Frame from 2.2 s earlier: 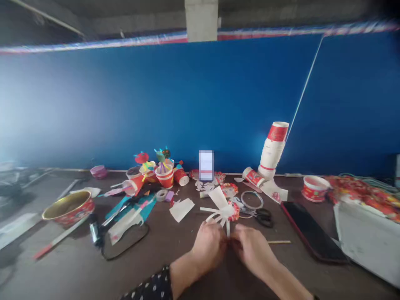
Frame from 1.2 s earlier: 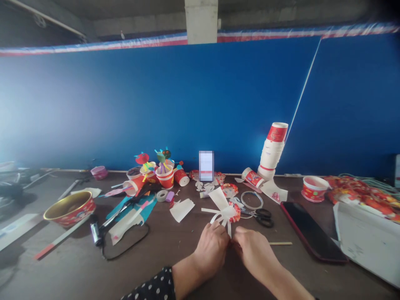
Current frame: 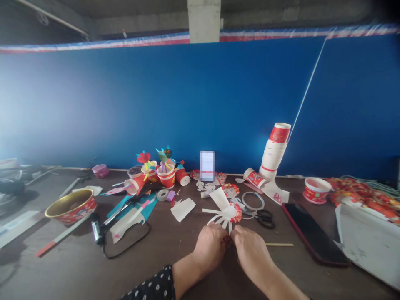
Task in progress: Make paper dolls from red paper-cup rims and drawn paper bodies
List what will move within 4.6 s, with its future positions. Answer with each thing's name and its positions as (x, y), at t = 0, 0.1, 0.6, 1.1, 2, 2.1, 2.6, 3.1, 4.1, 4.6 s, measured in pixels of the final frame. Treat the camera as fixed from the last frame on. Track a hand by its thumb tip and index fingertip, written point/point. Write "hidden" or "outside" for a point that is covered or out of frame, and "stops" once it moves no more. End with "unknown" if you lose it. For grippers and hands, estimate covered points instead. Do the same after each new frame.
thin wooden stick: (274, 244) (274, 244) (273, 243) (273, 242) (272, 244) (272, 244) (271, 240) (274, 238) (271, 237) (275, 242)
left hand: (224, 241)/(228, 245) (224, 240)/(228, 244) (224, 239)/(226, 242) (225, 236)/(229, 242) (226, 238)/(226, 244) (224, 237)/(225, 245) (224, 236)/(226, 243) (227, 234)/(229, 239) (225, 234)/(228, 239) (227, 235)/(230, 234)
right hand: (239, 236)/(232, 241) (239, 236)/(233, 242) (238, 235)/(233, 244) (240, 235)/(234, 242) (233, 248)/(228, 247) (232, 248)/(227, 246) (230, 243)/(228, 244) (242, 238)/(231, 239) (235, 237)/(228, 235) (239, 237)/(229, 231)

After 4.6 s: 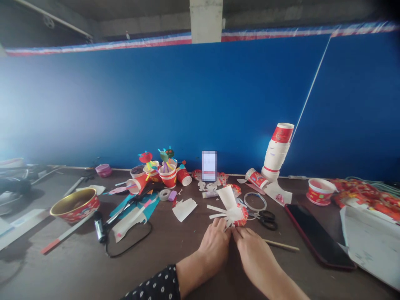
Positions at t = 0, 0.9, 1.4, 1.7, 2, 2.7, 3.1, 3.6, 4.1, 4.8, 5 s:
thin wooden stick: (277, 244) (274, 238) (273, 237) (285, 247) (290, 247) (285, 245) (284, 239) (282, 230) (281, 231) (269, 223) (274, 223)
left hand: (229, 236)/(232, 236) (227, 230)/(226, 238) (228, 236)/(232, 231) (226, 239)/(234, 227) (226, 239)/(234, 228) (234, 226)/(232, 229) (235, 223)/(234, 226) (235, 228)/(232, 224) (235, 225)/(236, 224) (231, 224)/(232, 224) (231, 223)/(231, 224)
right hand: (241, 239)/(231, 232) (240, 238)/(233, 231) (241, 237)/(233, 226) (247, 232)/(240, 233) (249, 228)/(246, 236) (248, 224)/(243, 229) (248, 224)/(244, 228) (252, 224)/(248, 228) (250, 224)/(247, 229) (258, 220)/(256, 225) (263, 218)/(261, 224)

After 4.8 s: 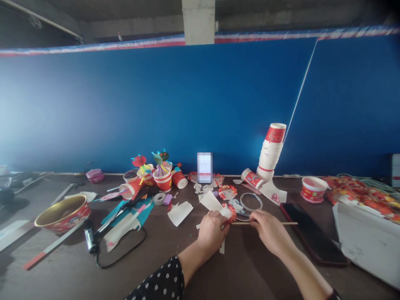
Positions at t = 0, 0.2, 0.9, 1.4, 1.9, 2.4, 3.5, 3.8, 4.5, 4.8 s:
thin wooden stick: (265, 223) (270, 223) (270, 224) (261, 230) (256, 245) (257, 249) (275, 253) (275, 253) (277, 258) (276, 257)
left hand: (228, 225)/(228, 225) (227, 224)/(228, 226) (230, 227)/(228, 226) (228, 268)/(224, 235) (227, 247)/(224, 246) (227, 247)/(229, 249) (223, 246)/(226, 249) (226, 249)/(228, 251) (223, 246)/(222, 251) (221, 246)/(223, 250)
right hand: (255, 221)/(252, 226) (259, 219)/(258, 225) (257, 218)/(255, 223) (249, 225)/(247, 230) (244, 241)/(242, 247) (246, 244)/(243, 250) (233, 245)/(231, 249) (234, 244)/(231, 248) (234, 242)/(233, 253) (234, 241)/(230, 248)

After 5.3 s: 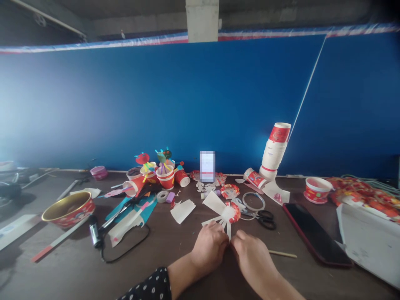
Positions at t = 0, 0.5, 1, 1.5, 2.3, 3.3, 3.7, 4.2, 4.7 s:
thin wooden stick: (277, 253) (275, 249) (275, 247) (273, 243) (269, 239) (269, 238) (268, 237) (268, 237) (274, 236)
left hand: (224, 240)/(225, 248) (224, 242)/(225, 247) (226, 240)/(227, 245) (227, 235)/(223, 243) (225, 237)/(224, 242) (221, 237)/(224, 240) (223, 234)/(224, 240) (225, 230)/(225, 236) (227, 239)/(226, 242)
right hand: (239, 240)/(236, 250) (237, 243)/(233, 250) (237, 241)/(232, 248) (239, 242)/(232, 247) (235, 245)/(228, 246) (235, 247)/(230, 247) (238, 243)/(230, 240) (238, 242)/(230, 238) (241, 233)/(235, 240)

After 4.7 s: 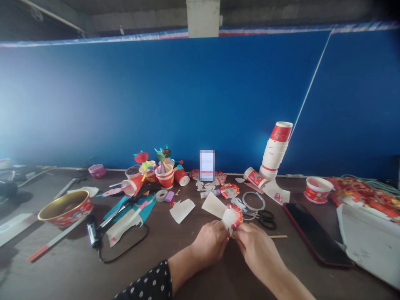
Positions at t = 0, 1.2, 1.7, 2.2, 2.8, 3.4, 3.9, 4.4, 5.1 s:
red and white paper cup cut into strips: (230, 217) (234, 224) (234, 224) (234, 224) (234, 224) (234, 225) (234, 223) (234, 223) (232, 219)
thin wooden stick: (274, 237) (279, 252) (279, 255) (281, 253) (281, 254) (296, 259) (290, 245) (289, 243) (261, 237)
left hand: (227, 239)/(226, 242) (232, 242)/(229, 247) (232, 242)/(229, 248) (228, 244)/(228, 248) (229, 244)/(230, 246) (230, 246)/(233, 245) (235, 237)/(235, 235) unknown
right hand: (241, 233)/(235, 240) (248, 254)/(234, 241) (252, 261)/(236, 243) (249, 257)/(236, 239) (251, 257)/(236, 240) (252, 244)/(245, 247) (250, 235)/(249, 240) (251, 234)/(248, 238) (249, 239)/(238, 231)

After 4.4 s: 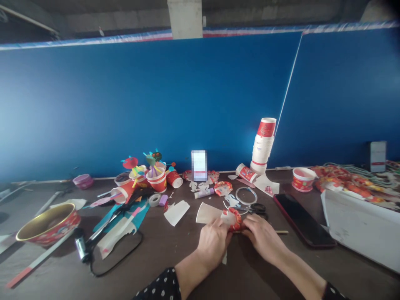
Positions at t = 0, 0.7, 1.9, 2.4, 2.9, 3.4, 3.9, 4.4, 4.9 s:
red and white paper cup cut into strips: (229, 219) (227, 216) (225, 215) (224, 215) (222, 213) (218, 213) (219, 213) (220, 214) (222, 215)
thin wooden stick: (280, 232) (254, 230) (252, 231) (262, 239) (261, 238) (259, 244) (260, 249) (274, 248) (273, 248)
right hand: (245, 228)/(243, 233) (243, 233)/(233, 227) (242, 226)/(233, 217) (244, 234)/(245, 240) (244, 238)/(245, 245) (242, 242)/(242, 249) (239, 247)/(238, 249) (232, 248)/(231, 249) (233, 250)/(231, 252)

